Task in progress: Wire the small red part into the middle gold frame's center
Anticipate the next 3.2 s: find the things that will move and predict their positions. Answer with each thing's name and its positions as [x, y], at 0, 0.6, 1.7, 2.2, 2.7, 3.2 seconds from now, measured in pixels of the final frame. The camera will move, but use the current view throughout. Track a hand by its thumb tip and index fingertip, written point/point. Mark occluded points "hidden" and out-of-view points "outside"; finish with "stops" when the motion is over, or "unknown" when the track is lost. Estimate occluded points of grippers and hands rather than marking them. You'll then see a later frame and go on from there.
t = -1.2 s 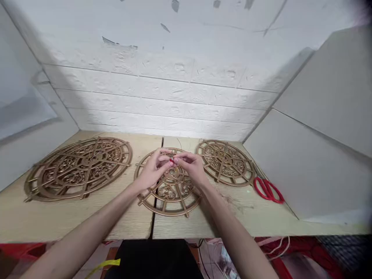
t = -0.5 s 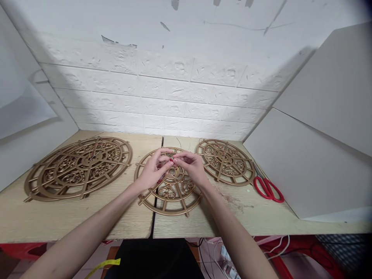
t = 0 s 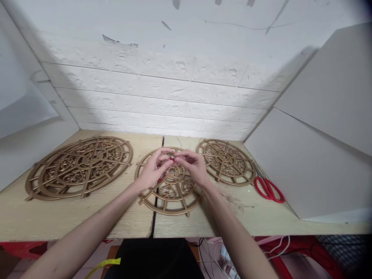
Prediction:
small red cylindrical ornament: [165, 170] [165, 171] [162, 171] [160, 162] stops
left hand: [174, 162]/[173, 152] [174, 163]/[174, 154] [169, 155]/[167, 154] [162, 150]/[161, 150] stops
right hand: [176, 160]/[175, 156] [174, 161]/[173, 159] [177, 160]/[171, 159] [175, 160]/[173, 160] [170, 177]/[167, 176] [171, 178]/[166, 176]

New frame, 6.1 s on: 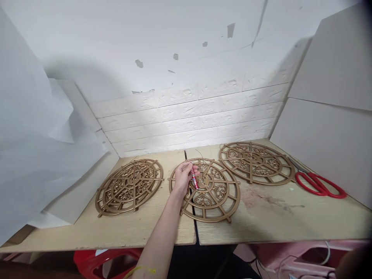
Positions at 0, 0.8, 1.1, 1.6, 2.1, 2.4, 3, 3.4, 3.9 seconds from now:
small red cylindrical ornament: [194, 179] [195, 179] [193, 176] [190, 177] stops
left hand: [193, 162]/[192, 163] [194, 163]/[191, 163] [192, 162]/[190, 162] [189, 161]/[186, 162] [186, 160]/[182, 160] stops

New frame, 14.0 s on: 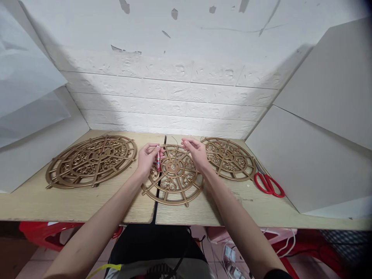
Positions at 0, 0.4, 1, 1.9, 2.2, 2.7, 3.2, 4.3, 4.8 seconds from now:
small red cylindrical ornament: [159, 161] [161, 166] [155, 162] hidden hidden [165, 162] [165, 168] stops
thin metal wire: hidden [171, 150] [186, 136] [199, 135] [195, 134] [173, 152] hidden hidden hidden
left hand: [162, 147]/[160, 146] [169, 151]/[167, 148] [164, 147]/[163, 143] [173, 165]/[173, 166] [169, 155]/[174, 156] [173, 156]/[172, 143] [173, 158]/[173, 149] stops
right hand: [184, 142]/[182, 139] [173, 150]/[172, 150] [185, 142]/[183, 142] [195, 138]/[195, 137] [194, 139]/[196, 135] [173, 154]/[173, 152] [173, 155]/[171, 153] stops

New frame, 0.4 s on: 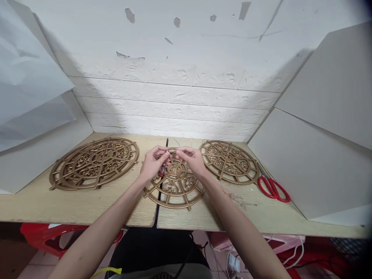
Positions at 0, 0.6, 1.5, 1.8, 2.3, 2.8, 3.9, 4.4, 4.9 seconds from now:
thin metal wire: [173, 152] [188, 139] [200, 138] [197, 137] [175, 155] hidden hidden hidden hidden
left hand: [171, 154]/[169, 151] [166, 149]/[165, 145] [175, 168]/[175, 169] [171, 158]/[176, 158] [175, 159]/[174, 146] [175, 160]/[175, 152] [176, 161]/[173, 152] stops
right hand: [175, 152]/[174, 153] [187, 144]/[185, 144] [197, 141]/[197, 140] [196, 142]/[198, 137] [175, 157]/[175, 154] [175, 158]/[173, 156] stops

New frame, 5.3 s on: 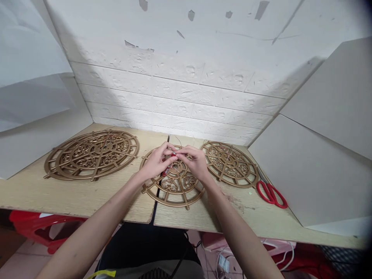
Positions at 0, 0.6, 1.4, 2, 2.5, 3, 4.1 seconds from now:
small red cylindrical ornament: [167, 167] [167, 167] [165, 161] [164, 159] [159, 152] [160, 153] [163, 155]
thin metal wire: hidden hidden [178, 150] [176, 146] [169, 155] [166, 160] hidden
left hand: [178, 158]/[175, 152] [178, 157]/[176, 152] [171, 147]/[165, 145] [165, 143]/[159, 141] [157, 142]/[155, 142] [157, 143]/[158, 143] [160, 143]/[158, 144]
right hand: [177, 155]/[174, 154] [177, 155]/[176, 154] [188, 154]/[183, 153] [186, 151]/[185, 149] [176, 160]/[175, 159] [168, 162]/[168, 162] [166, 162]/[167, 166]

